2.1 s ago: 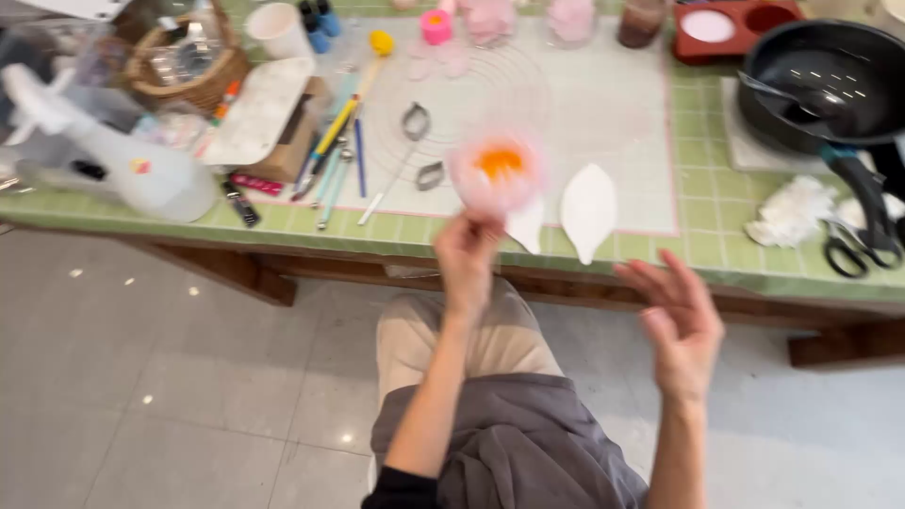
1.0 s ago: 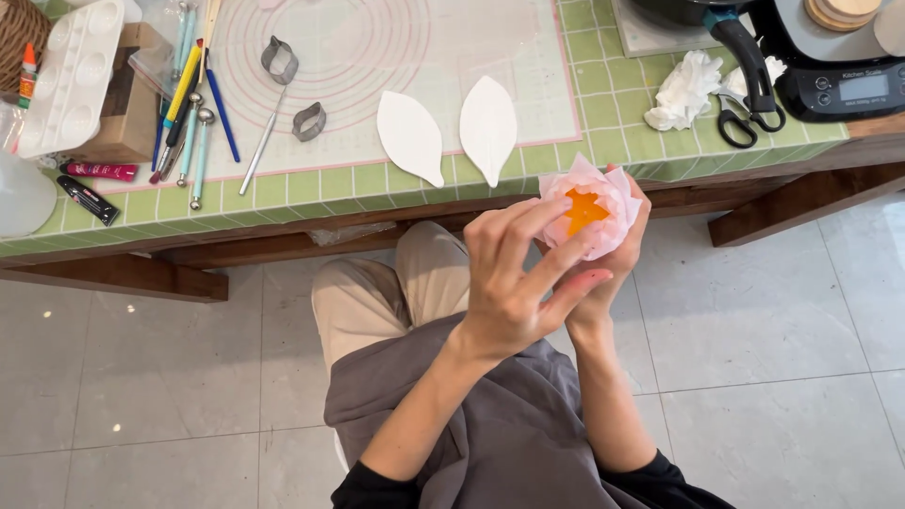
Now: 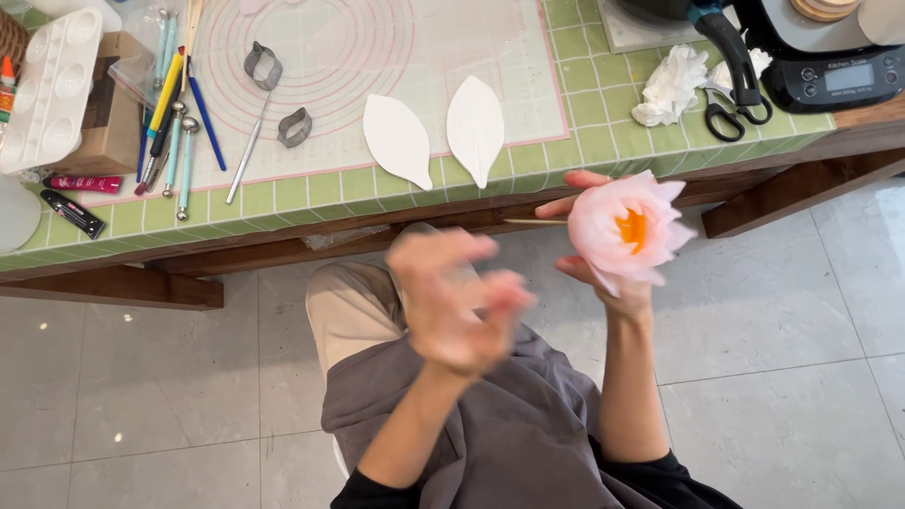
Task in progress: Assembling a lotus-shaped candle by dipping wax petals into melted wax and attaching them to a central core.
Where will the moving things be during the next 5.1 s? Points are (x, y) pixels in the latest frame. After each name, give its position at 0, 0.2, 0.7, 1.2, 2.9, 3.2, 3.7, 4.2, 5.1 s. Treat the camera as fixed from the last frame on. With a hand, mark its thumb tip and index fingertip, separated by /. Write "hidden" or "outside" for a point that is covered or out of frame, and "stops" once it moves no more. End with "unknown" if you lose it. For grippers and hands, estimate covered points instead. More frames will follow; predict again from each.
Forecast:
pink wax lotus flower on a stick: (629, 230) (639, 223) (626, 232) (628, 214) (733, 214) (740, 219) (751, 227) (704, 221) (703, 217)
clear glass of pink petals: hidden hidden hidden hidden outside (520, 3) (557, 55) stops
left hand: (530, 294)/(515, 281) (487, 225)/(494, 233) (599, 288)/(587, 191) (589, 254)/(587, 181) outside outside (590, 53)/outside (530, 55)/(540, 56) outside
right hand: (548, 257)/(587, 177) (586, 271)/(630, 159) (585, 268)/(624, 192) (576, 239)/(633, 162) (681, 228)/(710, 200) (687, 232)/(727, 196) (695, 240)/(730, 202) (644, 240)/(678, 203) (646, 233)/(674, 200)

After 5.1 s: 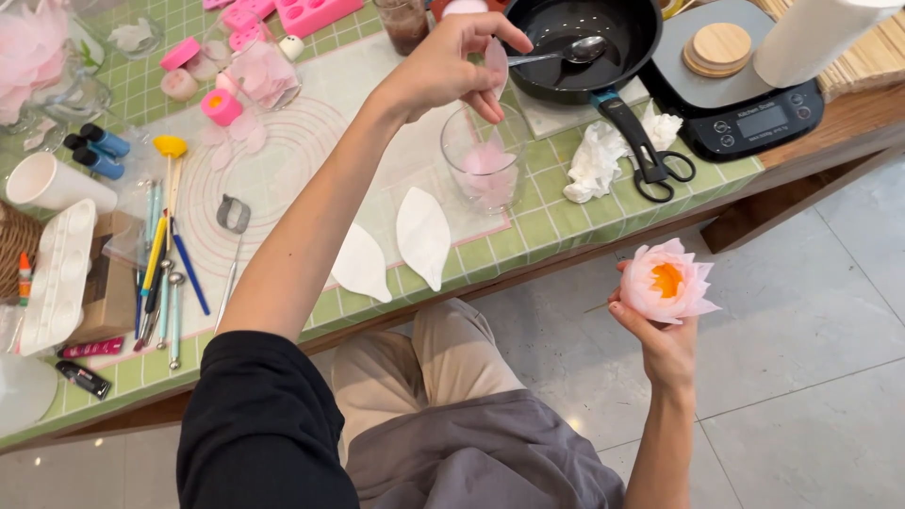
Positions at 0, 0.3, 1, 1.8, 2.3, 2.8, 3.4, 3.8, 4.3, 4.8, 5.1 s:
pink wax lotus flower on a stick: (666, 283) (669, 279) (671, 278) (688, 282) (685, 281) (664, 301) (592, 354) (588, 353) (592, 370) (602, 397) (599, 386)
pale pink wax petal: (495, 68) (531, 34) (566, 19) (564, 43) (563, 56) (560, 53) (558, 270) (556, 310) (553, 317) (572, 355) (573, 349)
left hand: (496, 79)/(527, 44) (525, 34)/(538, 4) (560, 16)/(568, 14) (547, 62)/(555, 54) (557, 53)/(553, 40) (545, 39)/(552, 32) (555, 249)/(553, 240) (539, 289)/(548, 290) (540, 300)/(544, 295) (570, 337)/(564, 334) (576, 337)/(572, 333)
right hand: (613, 307)/(634, 269) (616, 303)/(638, 265) (619, 300)/(641, 264) (633, 301)/(656, 266) (629, 302)/(655, 264) (601, 324)/(635, 275) (532, 380)/(592, 310) (530, 379)/(582, 331) (530, 387)/(602, 309) (530, 398)/(640, 335) (534, 402)/(628, 324)

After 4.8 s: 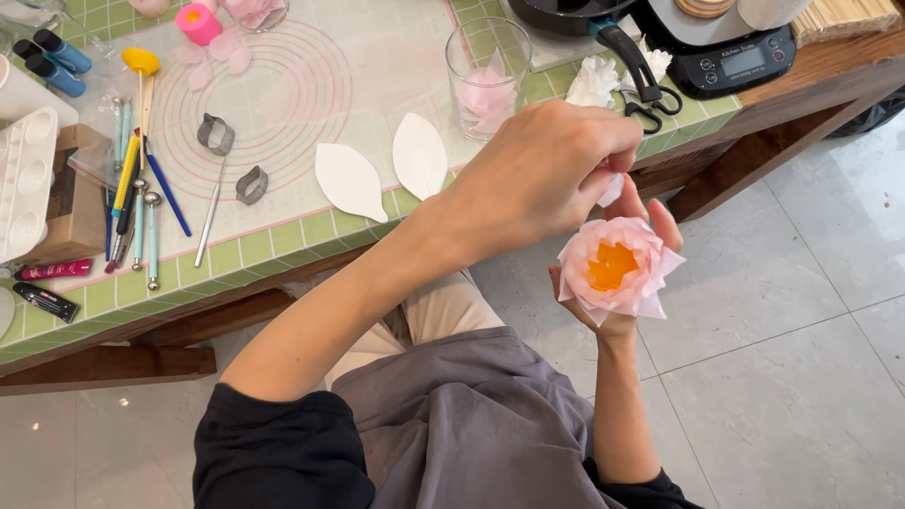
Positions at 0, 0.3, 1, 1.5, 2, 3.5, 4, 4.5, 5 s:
pink wax lotus flower on a stick: (615, 267) (612, 259) (607, 250) (610, 247) (609, 240) (611, 228) (627, 220) (622, 225) (634, 220)
left hand: (608, 173)/(604, 167) (607, 185)/(605, 179) (591, 183)/(598, 180) (619, 184)/(617, 177) (618, 175)/(608, 181) (600, 166)/(614, 155) (579, 168)/(606, 140) (595, 154)/(604, 145) (583, 170)/(602, 153)
right hand: (545, 275)/(654, 206) (549, 279)/(642, 201) (543, 270)/(632, 191) (545, 269)/(595, 203) (546, 264)/(586, 201) (553, 261)/(586, 210) (566, 248)/(603, 195) (564, 250)/(594, 211) (566, 243)/(597, 190)

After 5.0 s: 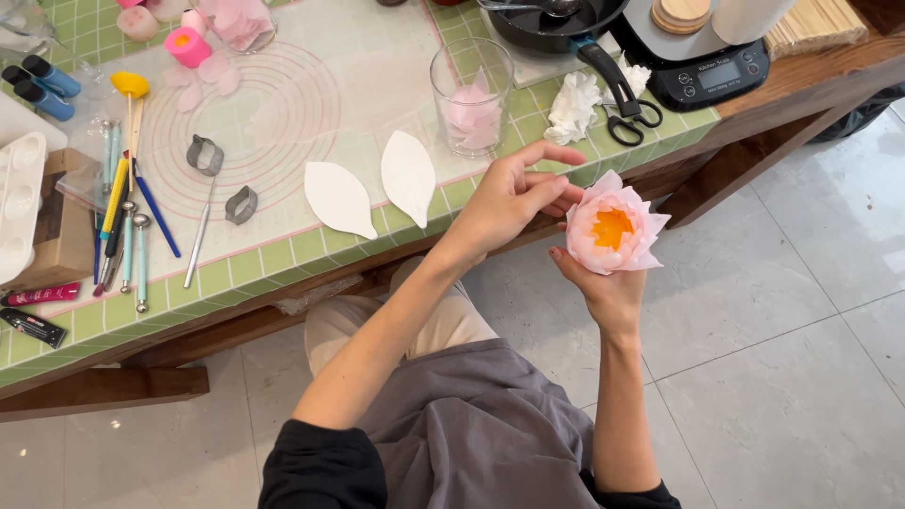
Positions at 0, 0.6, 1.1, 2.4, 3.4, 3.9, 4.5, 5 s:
pink wax lotus flower on a stick: (614, 229) (619, 226) (615, 226) (703, 252) (694, 220) (708, 220) (708, 208) (691, 213)
left hand: (562, 183)/(580, 165) (559, 188)/(570, 158) (554, 184)/(568, 155) (484, 114)/(471, 84) outside outside (539, 25)/(544, 15) outside
right hand: (550, 253)/(577, 201) (555, 250)/(584, 200) (551, 250)/(578, 196) (681, 309)/(655, 207) (645, 251)/(661, 199) (659, 241)/(679, 196) (669, 237)/(688, 188) (647, 239)/(683, 190)

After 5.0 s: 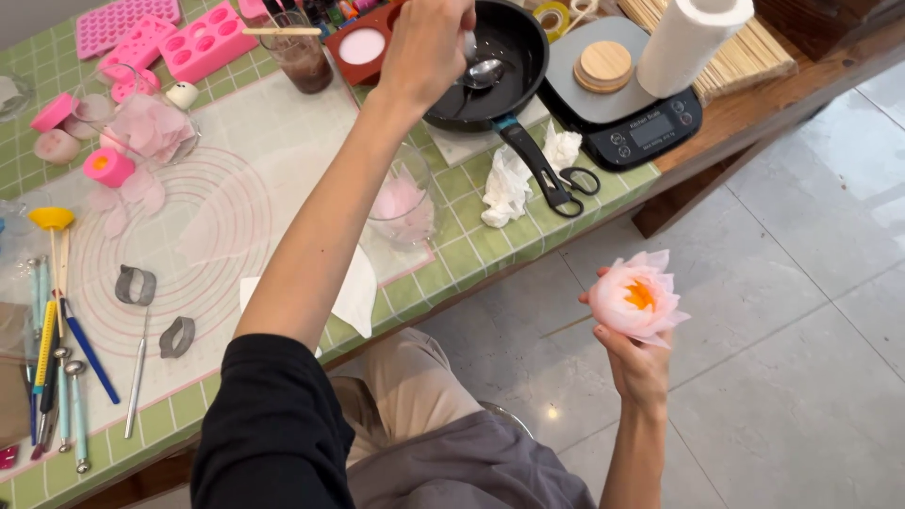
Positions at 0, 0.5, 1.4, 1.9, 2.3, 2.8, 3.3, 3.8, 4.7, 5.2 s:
pink wax lotus flower on a stick: (636, 298) (612, 331) (576, 359) (565, 380) stops
pale pink wax petal: (468, 45) (492, 101) (541, 338) (534, 344) (536, 344) hidden hidden hidden hidden hidden
left hand: (450, 42)/(460, 32) (479, 87)/(480, 77) (527, 316)/(541, 316) (526, 334)/(539, 325) (529, 336)/(540, 328) (543, 321)/(551, 304) (552, 328)/(548, 309) (584, 332)/(588, 310) (566, 337)/(589, 306) (599, 364)/(582, 328)
right hand: (595, 330)/(626, 271) (555, 364)/(590, 300) (529, 403)/(558, 328) (521, 422)/(542, 335) (524, 411)/(548, 338) (520, 425)/(604, 305) (522, 420)/(610, 304) (523, 426)/(545, 338) (521, 420)/(559, 343) (519, 410)/(568, 342)

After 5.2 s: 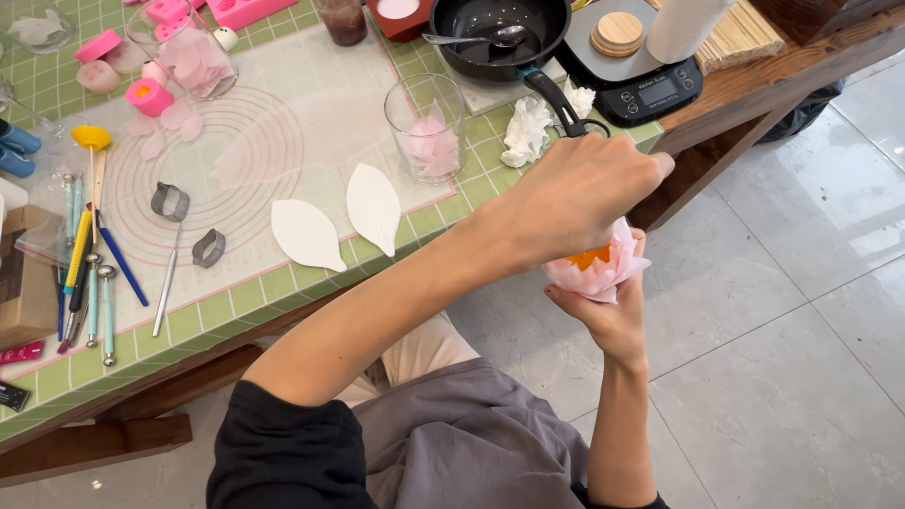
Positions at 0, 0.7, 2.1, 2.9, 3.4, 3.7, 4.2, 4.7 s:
pink wax lotus flower on a stick: (594, 260) (608, 246) (622, 241) (605, 248) (605, 246) (603, 247) (599, 247) (592, 250)
left hand: (631, 224)/(621, 185) (601, 173)/(599, 170) (598, 174)/(612, 159) (548, 197)/(572, 180) (543, 205)/(562, 191) (542, 204)/(560, 195) (533, 206)/(552, 201) (589, 242)/(584, 160)
right hand: (548, 292)/(596, 230) (565, 284)/(591, 220) (572, 273)/(601, 207) (556, 283)/(574, 240) (560, 282)/(584, 232) (559, 284)/(583, 234) (555, 284)/(581, 232) (539, 283)/(569, 227)

